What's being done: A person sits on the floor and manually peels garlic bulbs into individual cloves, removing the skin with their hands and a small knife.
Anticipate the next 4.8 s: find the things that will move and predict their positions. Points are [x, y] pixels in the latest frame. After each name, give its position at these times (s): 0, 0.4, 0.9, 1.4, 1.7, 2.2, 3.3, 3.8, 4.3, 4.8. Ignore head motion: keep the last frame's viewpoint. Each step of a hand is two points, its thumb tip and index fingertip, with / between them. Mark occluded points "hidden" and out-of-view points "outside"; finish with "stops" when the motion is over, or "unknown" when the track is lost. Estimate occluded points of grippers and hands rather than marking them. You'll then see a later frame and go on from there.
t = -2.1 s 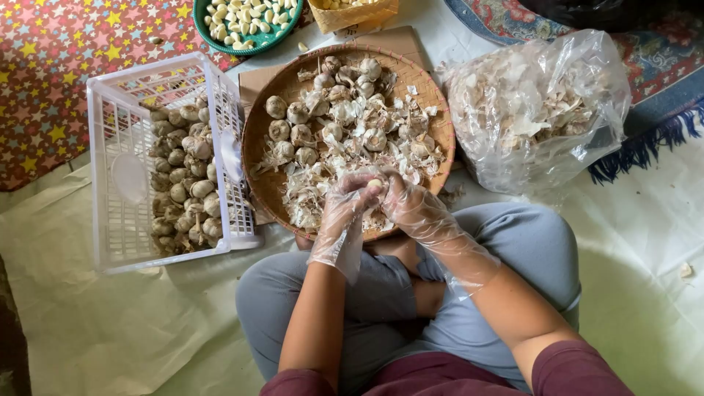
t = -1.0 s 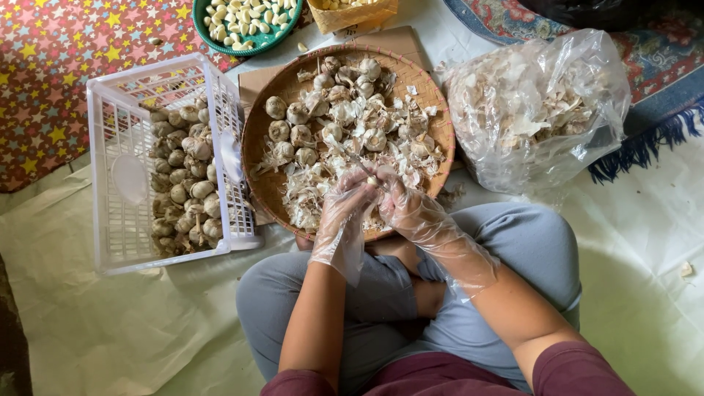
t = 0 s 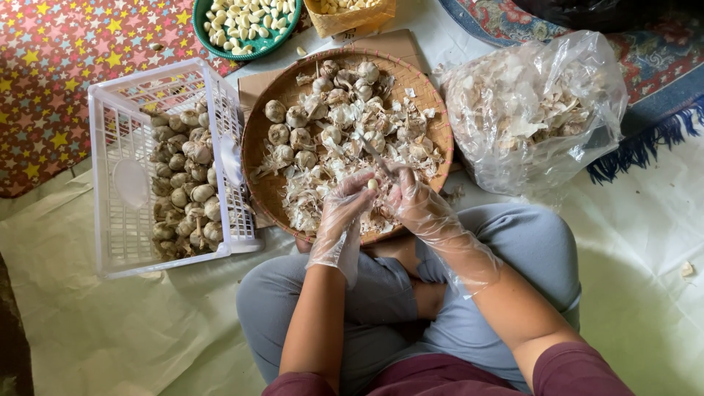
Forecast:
small knife with black handle: [387, 172] [379, 177] [380, 184] [405, 154] [421, 135] [410, 166] [416, 173] [404, 177] [408, 181] [411, 183]
left hand: [377, 191]/[372, 178] [382, 188]/[378, 180] [379, 200]/[380, 196] [356, 188]/[361, 182] [378, 202]/[378, 195] [383, 194]/[384, 191] [383, 195]/[385, 183] [379, 181]/[377, 175] [388, 190]/[394, 183] [393, 190]/[392, 180]
right hand: [390, 190]/[386, 172] [381, 181]/[389, 197] [382, 202]/[384, 190] [427, 28]/outside [415, 123]/[408, 129] [411, 167]/[407, 170] [394, 171]/[396, 166] [376, 175]/[382, 171] [386, 177]/[390, 179] [403, 171]/[406, 187]

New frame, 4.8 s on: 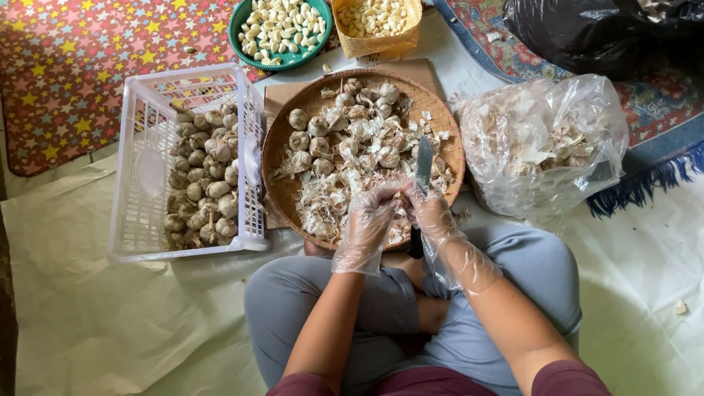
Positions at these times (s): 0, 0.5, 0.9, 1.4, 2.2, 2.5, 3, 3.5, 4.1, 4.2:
small knife with black handle: [420, 195] [415, 206] [423, 177] [383, 181] [405, 188] [402, 189] [395, 189] [386, 190] hidden hidden
garlic clove: [399, 195] [372, 184] [375, 183] [387, 191] [395, 189] [389, 191] [393, 193] [389, 197] stops
left hand: [404, 199]/[403, 190] [370, 183]/[368, 170] [379, 186]/[376, 174] [389, 192]/[383, 185] [396, 188]/[395, 182] [386, 188]/[387, 181] [385, 206]/[393, 194] [377, 203]/[385, 191] stops
right hand: [413, 183]/[415, 198] [399, 192]/[400, 193] [423, 177]/[416, 171] [396, 201]/[388, 182] [401, 197]/[406, 181] [390, 202]/[391, 184] [400, 198]/[395, 175] [404, 211]/[393, 186] [404, 200]/[405, 199] [406, 189]/[407, 186]

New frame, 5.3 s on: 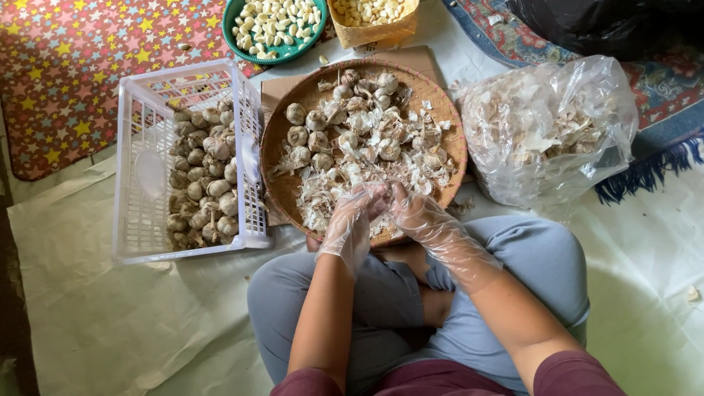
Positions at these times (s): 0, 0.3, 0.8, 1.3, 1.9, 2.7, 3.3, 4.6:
left hand: [374, 193]/[372, 184] [372, 195]/[367, 183] [375, 193]/[376, 186] [372, 199]/[372, 190] [381, 199]/[383, 194] [393, 201]/[390, 197] [390, 193]/[385, 189] [402, 201]/[396, 194]
right hand: [394, 204]/[392, 180] [389, 199]/[387, 177] [399, 192]/[390, 178] [396, 205]/[384, 185] [391, 205]/[388, 187] [406, 188]/[412, 181] [388, 208]/[392, 186] [399, 205]/[395, 181]

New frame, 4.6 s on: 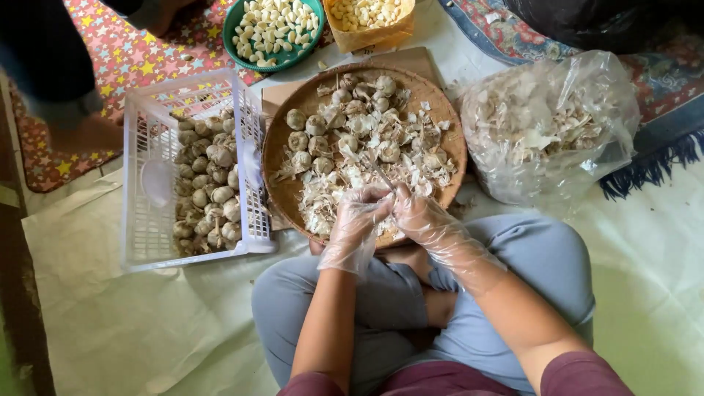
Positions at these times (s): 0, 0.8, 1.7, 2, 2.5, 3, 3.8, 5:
garlic clove: [392, 194] [392, 191] [388, 190] [388, 190] [389, 189] [382, 191] [386, 191] [370, 184]
left hand: [401, 201]/[395, 194] [394, 193]/[393, 184] [382, 186]/[380, 185] [382, 186]/[381, 185] [385, 190]/[388, 183] [388, 195]/[383, 186] [394, 197]/[387, 189] [362, 193]/[368, 178]
right hand: [401, 204]/[396, 180] [404, 193]/[408, 194] [411, 189]/[409, 186] [393, 205]/[392, 179] [399, 203]/[396, 180] [405, 186]/[404, 183] [397, 206]/[390, 180] [397, 204]/[396, 186]

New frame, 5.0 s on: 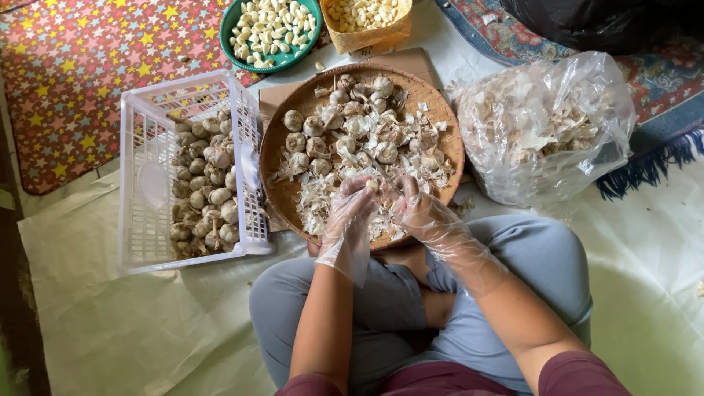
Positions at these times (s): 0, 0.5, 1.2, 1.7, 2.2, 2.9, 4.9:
left hand: [364, 193]/[370, 179] [390, 195]/[380, 187] [387, 195]/[377, 188] [387, 200]/[382, 187] [382, 202]/[381, 187] [379, 204]/[386, 187] [320, 237]/[373, 198]
right hand: [399, 204]/[397, 186] [394, 209]/[395, 193] [393, 212]/[395, 204] [399, 198]/[391, 177] [404, 193]/[403, 200] [401, 198]/[405, 178] [408, 198]/[401, 196]

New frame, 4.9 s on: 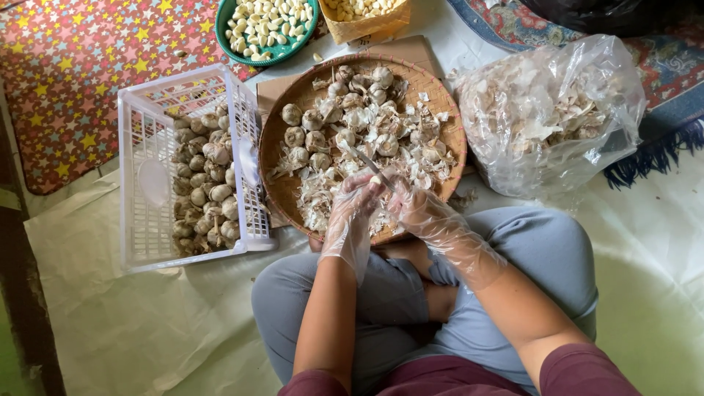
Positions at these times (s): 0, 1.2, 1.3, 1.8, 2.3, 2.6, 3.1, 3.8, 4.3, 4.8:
small knife with black handle: [381, 176] [401, 167] [396, 171] [380, 176] [397, 168] [384, 180] [384, 176] [384, 171] [395, 172] [524, 132]
garlic clove: [376, 180] [377, 182] [376, 182] [380, 185] [384, 187] [385, 187] [384, 188] [387, 182] [389, 187] [475, 123]
left hand: [321, 232]/[373, 192] [381, 183]/[376, 174] [378, 184]/[373, 175] [380, 206]/[383, 180] [386, 196]/[387, 178] [381, 200]/[381, 184] [383, 195]/[383, 180] [390, 185]/[388, 180] [392, 194]/[386, 182] [384, 186]/[384, 170]
right hand: [408, 192]/[402, 189] [405, 183]/[405, 185] [403, 182]/[399, 187] [382, 200]/[385, 184] [400, 184]/[403, 167] [399, 197]/[396, 187] [397, 202]/[395, 185] [406, 191]/[412, 188] [398, 198]/[403, 193] [455, 111]/[452, 122]

